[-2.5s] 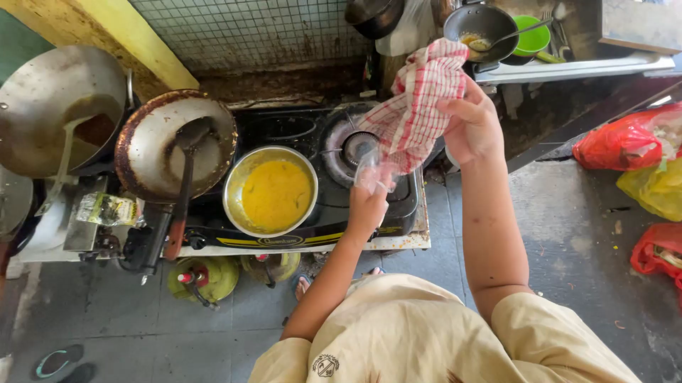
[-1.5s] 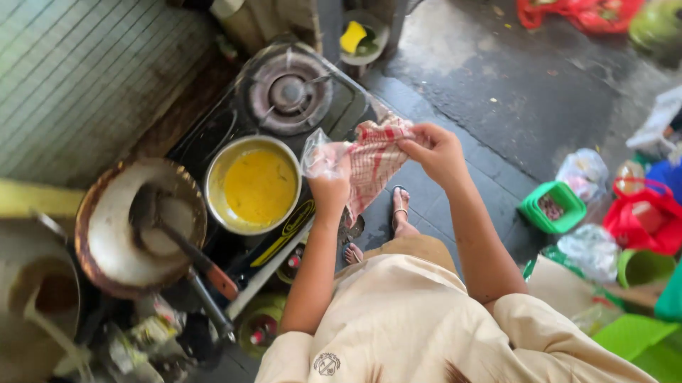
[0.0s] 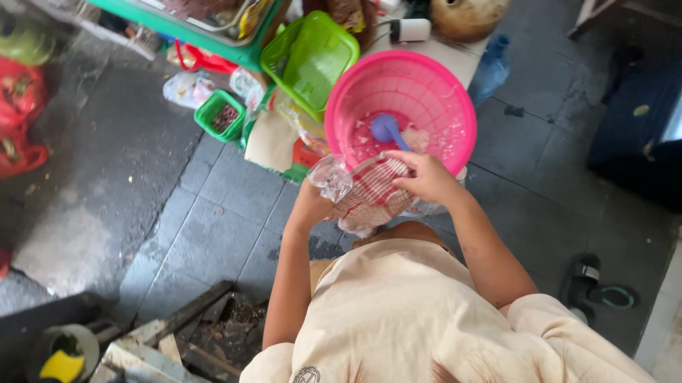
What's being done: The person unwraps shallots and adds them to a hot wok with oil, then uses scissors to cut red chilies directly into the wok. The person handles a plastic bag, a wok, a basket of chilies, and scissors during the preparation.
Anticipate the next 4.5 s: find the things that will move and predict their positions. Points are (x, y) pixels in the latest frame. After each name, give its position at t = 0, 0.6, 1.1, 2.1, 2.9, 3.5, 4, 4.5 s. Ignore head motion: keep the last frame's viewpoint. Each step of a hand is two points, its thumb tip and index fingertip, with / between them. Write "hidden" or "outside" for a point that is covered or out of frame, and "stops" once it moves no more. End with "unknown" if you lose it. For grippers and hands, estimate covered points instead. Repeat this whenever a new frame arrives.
red and white checkered cloth: (373, 191) (393, 144) (371, 141) (385, 144) (421, 244) hidden hidden hidden
clear plastic bag of shallots: (330, 178) (339, 155) (320, 125) (361, 77) (280, 207) outside outside outside
black stove knob: hidden hidden hidden hidden outside hidden hidden (138, 312)
left hand: (348, 192)/(344, 172) (354, 174)/(347, 151) (332, 138)/(326, 122) (365, 90)/(348, 71) (274, 216)/(264, 206) outside outside outside
right hand: (395, 189)/(385, 157) (418, 105)/(414, 93) (398, 70)/(393, 65) (391, 68)/(391, 54) (285, 201)/(274, 185) (151, 366)/(120, 373) (114, 369)/(87, 371) (157, 305)/(161, 292)

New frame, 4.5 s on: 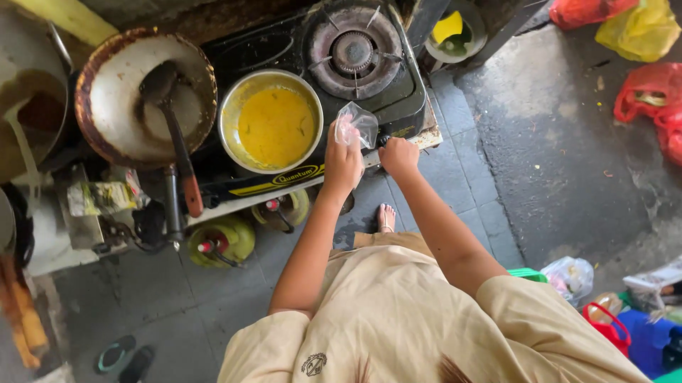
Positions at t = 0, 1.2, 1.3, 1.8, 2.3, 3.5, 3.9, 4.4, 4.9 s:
clear plastic bag of shallots: (358, 126) (352, 146) (353, 147) (350, 150) (327, 163) (231, 219) (231, 216) (284, 191) (335, 158)
white wok with burnt rim and black handle: (146, 98) (146, 98) (146, 98) (146, 98) (146, 98) (222, 92) (203, 101) (255, 66) (314, 44)
black stove knob: (384, 139) (381, 144) (381, 143) (384, 140) (406, 146) (406, 146) (406, 146) (406, 146) hidden
left hand: (354, 131)/(349, 116) (354, 153)/(352, 144) (354, 154)/(354, 144) (356, 164)/(363, 158) (328, 171)/(331, 168) (233, 223)/(235, 216) (228, 219)/(239, 219) (285, 195)/(296, 196) (332, 161)/(336, 165)
right hand: (380, 150)/(391, 153) (387, 155)/(388, 156) (389, 153)/(389, 159) (392, 153)/(391, 159) (348, 166)/(350, 171) (225, 205)/(235, 196) (242, 205)/(244, 196) (293, 186)/(293, 171) (340, 159)/(342, 149)

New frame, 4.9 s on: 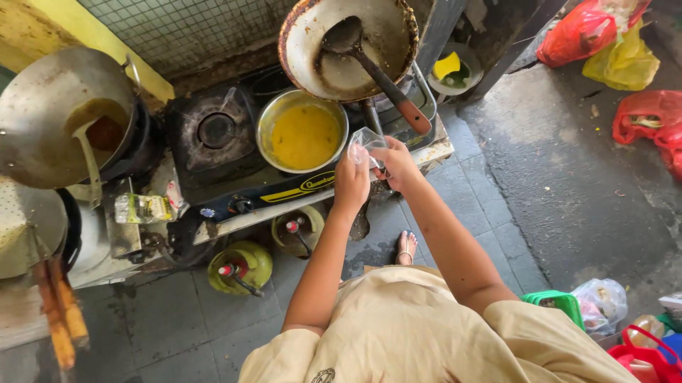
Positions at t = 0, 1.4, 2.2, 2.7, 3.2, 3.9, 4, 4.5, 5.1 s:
clear plastic bag of shallots: (367, 147) (382, 148) (384, 142) (383, 137) (382, 135) (376, 139) (374, 144) (357, 160) (382, 152)
black stove knob: hidden hidden (397, 120) (398, 118) (399, 116) (405, 113) (397, 114) (372, 137) (386, 139)
left hand: (364, 149)/(366, 155) (376, 148)/(374, 147) (376, 143)/(375, 136) (373, 140)/(373, 137) (372, 137)/(371, 130) (366, 141)/(367, 137) (366, 144)/(366, 141) (352, 161)/(355, 155) (382, 150)/(386, 141)
right hand: (368, 153)/(369, 145) (409, 124)/(399, 128) (403, 127)/(406, 127) (393, 122)/(397, 128) (404, 123)/(406, 133) (411, 122)/(424, 121) (408, 123)/(421, 121) (384, 145)/(395, 132) (391, 139)/(396, 126)

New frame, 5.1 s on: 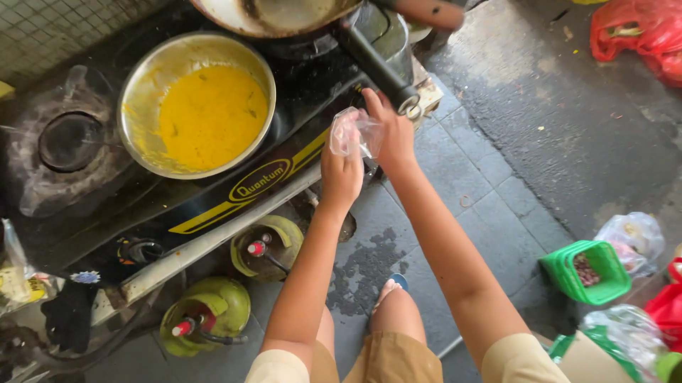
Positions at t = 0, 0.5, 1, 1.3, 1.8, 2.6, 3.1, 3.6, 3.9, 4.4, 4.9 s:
clear plastic bag of shallots: (355, 133) (375, 128) (372, 134) (368, 132) (366, 132) (366, 134) (364, 134) (348, 172) (331, 206) (372, 121) (404, 23)
black stove knob: (364, 96) (378, 94) (380, 97) (382, 100) (378, 99) (367, 96) (348, 192) (348, 192) (348, 192) hidden hidden
left hand: (355, 128)/(358, 113) (371, 127)/(386, 118) (370, 132)/(383, 131) (367, 131)/(380, 133) (365, 131)/(378, 134) (364, 131)/(376, 138) (362, 134)/(371, 134) (348, 165)/(355, 165) (331, 195)/(338, 183) (380, 128)/(369, 93) (408, 6)/outside
right hand: (361, 113)/(365, 89) (394, 92)/(408, 104) (393, 99)/(399, 102) (398, 99)/(403, 88) (398, 90)/(400, 79) (387, 93)/(394, 83) (381, 93)/(388, 83) (366, 162)/(359, 141) (337, 208)/(335, 184) (382, 141)/(373, 119) outside

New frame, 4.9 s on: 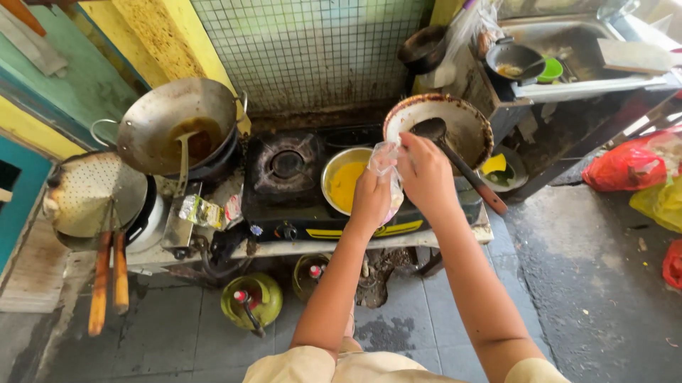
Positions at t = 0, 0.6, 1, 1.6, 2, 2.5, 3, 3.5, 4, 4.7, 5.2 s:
clear plastic bag of shallots: (388, 170) (338, 97) (303, 53) (292, 52) (300, 44) (331, 63) (366, 133) (379, 169) (351, 165) (347, 167) (345, 164)
yellow cooking oil pouch: hidden hidden outside outside outside outside (450, 61) (462, 106) (439, 126) (429, 132) (444, 111)
left hand: (388, 165)/(391, 146) (331, 62)/(351, 50) (299, 8)/outside (283, 1)/outside outside (327, 19)/(347, 8) (362, 127)/(378, 117) (375, 165)/(389, 154) (347, 151)/(361, 161) (342, 153)/(352, 158) (338, 151)/(350, 163)
right hand: (403, 152)/(401, 135) outside outside outside outside outside (504, 93)/(494, 107) (517, 133)/(517, 145) (492, 135)/(495, 144) (478, 129)/(481, 136) (497, 119)/(500, 131)

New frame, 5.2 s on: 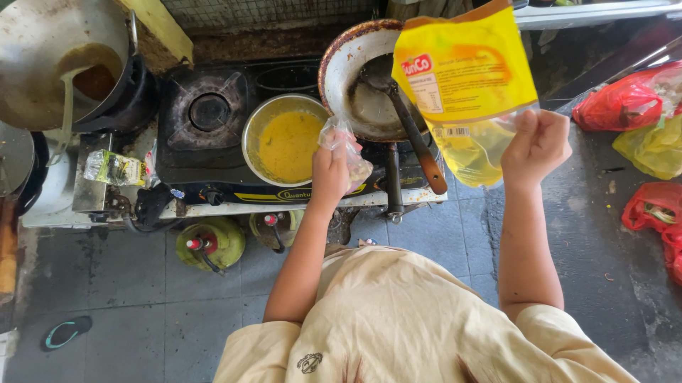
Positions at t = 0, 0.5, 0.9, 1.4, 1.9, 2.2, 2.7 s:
clear plastic bag of shallots: (345, 152) (348, 152) (348, 153) (346, 151) (346, 153) (347, 150) (347, 137)
yellow cooking oil pouch: (469, 90) (482, 91) (477, 100) (470, 104) (465, 106) (471, 99) (519, 46)
left hand: (338, 137)/(351, 150) (340, 137)/(351, 151) (341, 137)/(356, 152) (339, 136)/(353, 150) (340, 138)/(356, 143) (341, 138)/(358, 142) (338, 119)/(358, 132)
right hand: (533, 113)/(532, 124) (545, 118)/(544, 129) (533, 122)/(533, 131) (527, 121)/(528, 133) (519, 116)/(520, 127) (525, 116)/(523, 128) (586, 92)/(569, 104)

